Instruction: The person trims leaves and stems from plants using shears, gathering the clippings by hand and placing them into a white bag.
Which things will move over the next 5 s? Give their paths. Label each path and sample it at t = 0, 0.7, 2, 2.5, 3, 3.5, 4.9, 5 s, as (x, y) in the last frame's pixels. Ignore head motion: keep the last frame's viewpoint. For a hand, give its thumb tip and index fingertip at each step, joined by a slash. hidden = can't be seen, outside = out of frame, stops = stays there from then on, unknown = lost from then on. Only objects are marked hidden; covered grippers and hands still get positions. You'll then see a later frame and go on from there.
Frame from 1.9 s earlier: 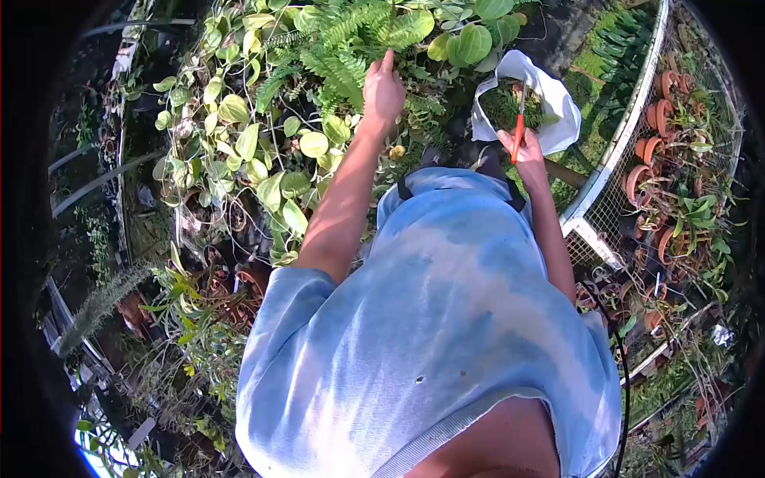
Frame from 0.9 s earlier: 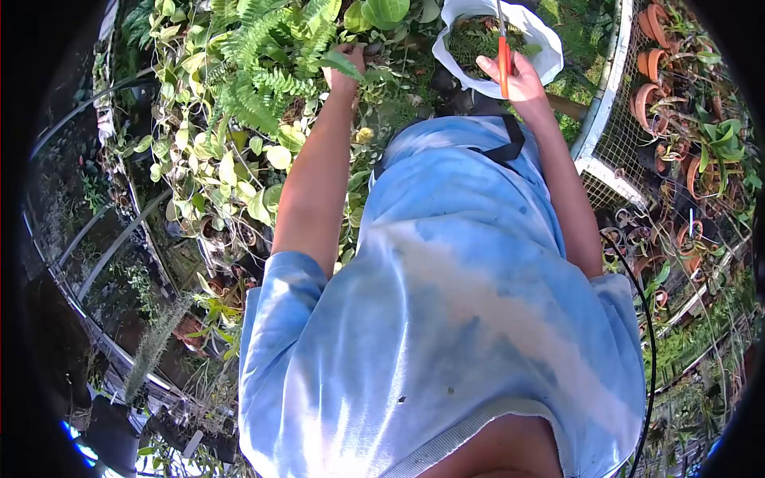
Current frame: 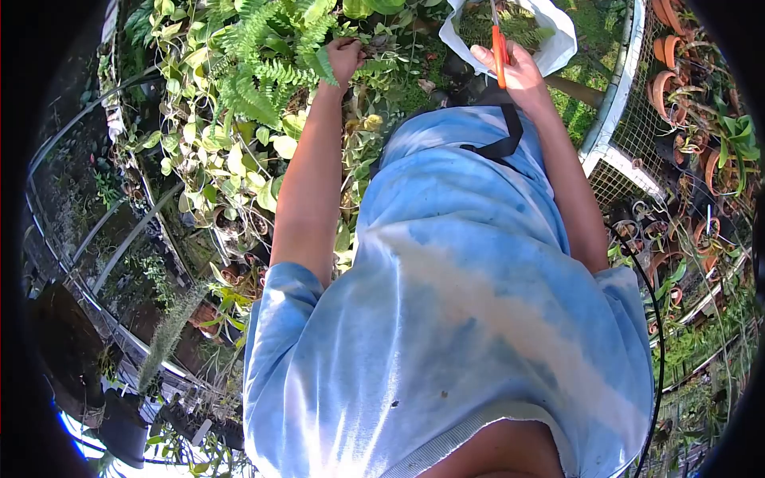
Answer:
orange-handled shears: (497, 41) (473, 102) (384, 79) (371, 75) (362, 63) (366, 68) (371, 100) (361, 103)
withered brown sprig with small leaves: hidden hidden hidden hidden (318, 29) (321, 36) (303, 106) (302, 105)
left hand: (358, 42)/(357, 40) (371, 46)/(372, 36) (349, 24)/(340, 27) (325, 28)/(323, 28) (315, 28)/(315, 31) (314, 38)/(316, 36) (300, 108)/(301, 108) (296, 109)/(298, 111)
right hand: (472, 50)/(490, 62) (448, 114)/(465, 110) (375, 115)/(403, 81) (368, 105)/(390, 74) (367, 87)/(380, 60) (368, 93)/(383, 69) (389, 115)/(383, 90) (381, 113)/(375, 90)

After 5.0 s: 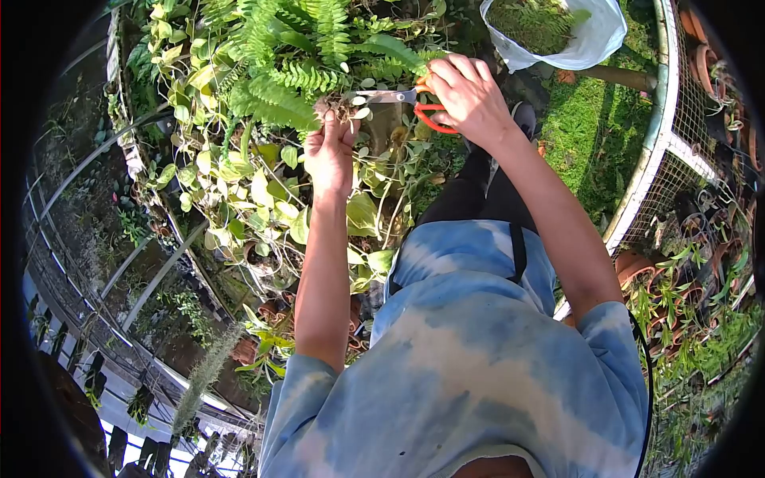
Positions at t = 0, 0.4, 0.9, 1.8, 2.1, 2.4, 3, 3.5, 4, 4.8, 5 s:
orange-handled shears: (416, 99) (409, 96) (425, 111) (404, 104) (400, 103) (402, 95) (394, 92) (392, 96) (387, 90) (518, 130) (589, 150)
withered brown sprig with small leaves: (337, 109) (338, 107) (339, 110) (340, 107) (337, 112) (329, 113) (339, 108) (323, 107) (370, 114) (460, 136) (536, 119)
left hand: (330, 114)/(332, 117) (330, 115)/(330, 117) (335, 117)/(337, 114) (339, 112)/(340, 114) (334, 118)/(335, 117) (316, 116)/(320, 110) (327, 115)/(331, 110) (320, 124)/(316, 114) (301, 117)/(298, 107) (448, 138)/(452, 134) (531, 118)/(532, 115)
right hand: (442, 112)/(433, 80) (435, 100)/(425, 79) (441, 127)/(445, 96) (434, 106)/(425, 84) (436, 119)/(413, 81) (434, 112)/(414, 73) (412, 88)/(414, 80) (424, 112)/(407, 78) (422, 110)/(403, 72) (503, 153)/(534, 136) (567, 157)/(593, 168)

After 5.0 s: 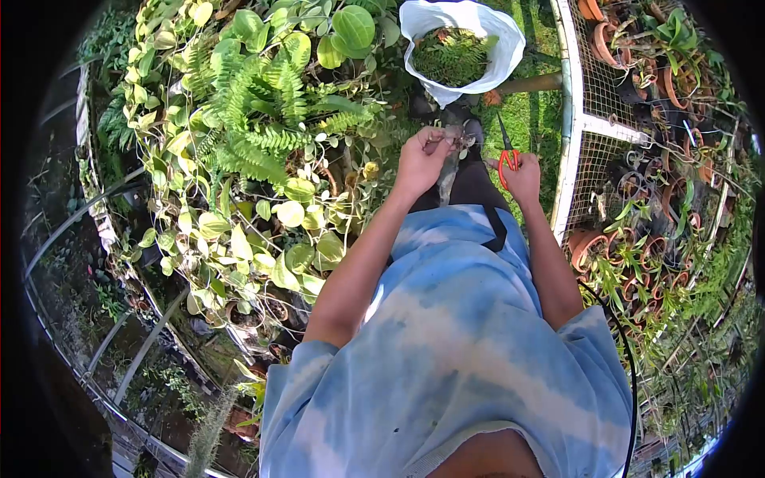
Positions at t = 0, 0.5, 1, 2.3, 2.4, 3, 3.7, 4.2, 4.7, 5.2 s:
orange-handled shears: (507, 153) (530, 100) (495, 73) (492, 38) (497, 34) (499, 26) (493, 72) (502, 87) (493, 47) (502, 39)
withered brown sprig with small leaves: (452, 139) (458, 98) (437, 108) hidden hidden hidden hidden hidden hidden hidden
left hand: (448, 139)/(449, 137) (464, 92)/(459, 94) (435, 113)/(430, 109) (392, 108)/(379, 107) (360, 100)/(342, 105) (330, 115)/(324, 122) (349, 115)/(345, 112) (325, 121)/(319, 113) (375, 130)/(353, 135) (367, 129)/(378, 119)
right hand: (490, 163)/(515, 166) (516, 117)/(538, 118) (482, 74)/(488, 88) (479, 40)/(483, 47) (483, 36)/(487, 46) (486, 24)/(497, 40) (477, 75)/(481, 82) (485, 88)/(489, 98) (477, 55)/(486, 63) (488, 48)/(494, 54)

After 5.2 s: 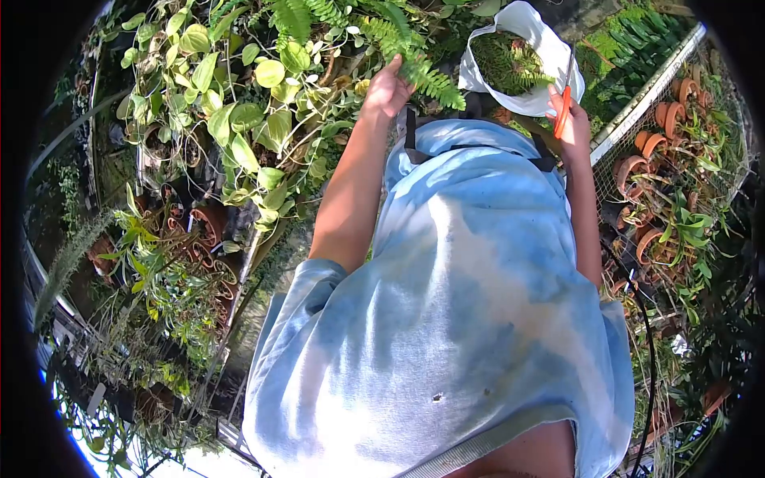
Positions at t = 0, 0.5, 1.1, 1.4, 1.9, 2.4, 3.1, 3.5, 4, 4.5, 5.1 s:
orange-handled shears: (567, 96) (534, 91) (485, 85) (461, 85) (446, 120) (443, 112) (500, 128) (571, 148) (489, 115) (450, 132) (477, 129)
yellow-green oval leaf: (362, 87) (362, 87) (362, 87) (362, 87) (368, 83) (373, 86) (430, 110) (520, 84) hidden hidden hidden
left hand: (397, 56)/(412, 55) (375, 69)/(391, 65) (440, 77)/(447, 80) (413, 85)/(408, 88) (367, 87)/(366, 85) (358, 84)/(365, 87) (428, 111)/(425, 109) (514, 92)/(505, 87) (352, 115)/(346, 109) (338, 90)/(339, 88) (337, 91)/(340, 83)
right hand: (551, 90)/(548, 97) (515, 87)/(513, 91) (464, 85)/(469, 87) (442, 91)/(453, 94) (427, 123)/(436, 134) (425, 117)/(432, 126) (484, 123)/(484, 126) (561, 134)/(556, 137) (469, 119)/(471, 117) (430, 135)/(434, 133) (459, 131)/(466, 138)

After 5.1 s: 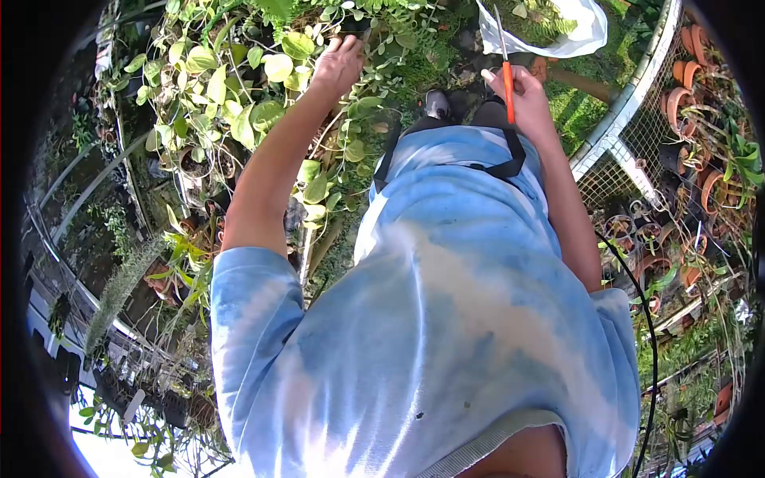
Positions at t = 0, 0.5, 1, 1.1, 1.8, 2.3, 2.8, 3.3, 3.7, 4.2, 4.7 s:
orange-handled shears: (507, 72) (515, 77) (512, 85) (511, 83) (614, 95) (595, 52) (452, 47) (414, 62) (417, 70) (405, 76) (405, 80)
left hand: (351, 68)/(353, 61) (354, 64)/(351, 63) (361, 57)/(358, 52) (360, 53)/(360, 43) (526, 38)/(522, 35) (511, 30)/(509, 44) (349, 71)/(350, 69) (298, 99)/(280, 98) (307, 103)/(297, 87) (315, 96)/(296, 84) (292, 88)/(286, 81)
right hand: (488, 77)/(498, 84) (494, 79)/(503, 87) (492, 88)/(502, 96) (489, 85)/(498, 92) (608, 78)/(599, 80) (581, 39)/(576, 41) (438, 64)/(441, 52) (397, 79)/(407, 68) (401, 86)/(411, 77) (391, 89)/(398, 79) (392, 93)/(399, 84)

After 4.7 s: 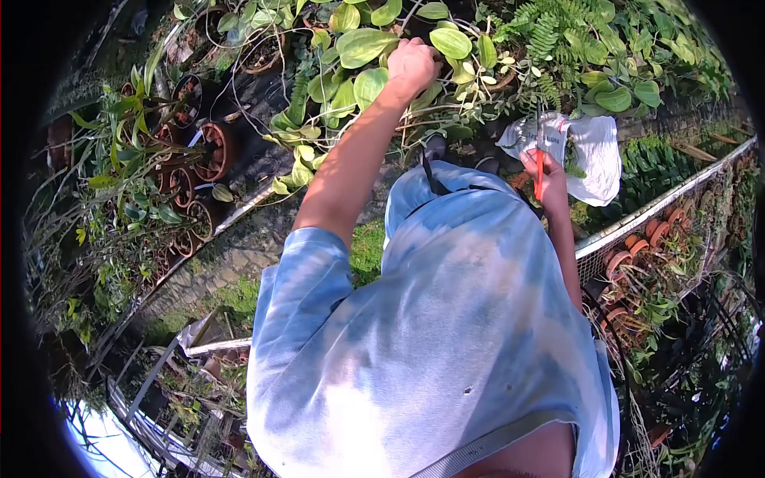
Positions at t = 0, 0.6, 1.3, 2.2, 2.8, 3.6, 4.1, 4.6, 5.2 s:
orange-handled shears: (539, 159) (539, 159) (540, 150) (559, 145) (561, 148) (560, 148) (581, 168) (587, 177) (594, 173)
left hand: (440, 67)/(436, 56) (426, 38)/(423, 39) (421, 126)/(411, 119) (412, 122)/(412, 122) (439, 120)/(436, 112) (429, 126)/(426, 120) (459, 118)/(459, 116) (442, 113)/(436, 104) (439, 119)/(437, 112)
right hand: (524, 158)/(527, 155) (524, 156)/(527, 155) (524, 149)/(525, 148) (545, 144)/(545, 142) (549, 148)/(548, 149) (547, 145)/(544, 145) (571, 162)/(566, 158) (581, 170)/(574, 170) (588, 166)/(582, 166)

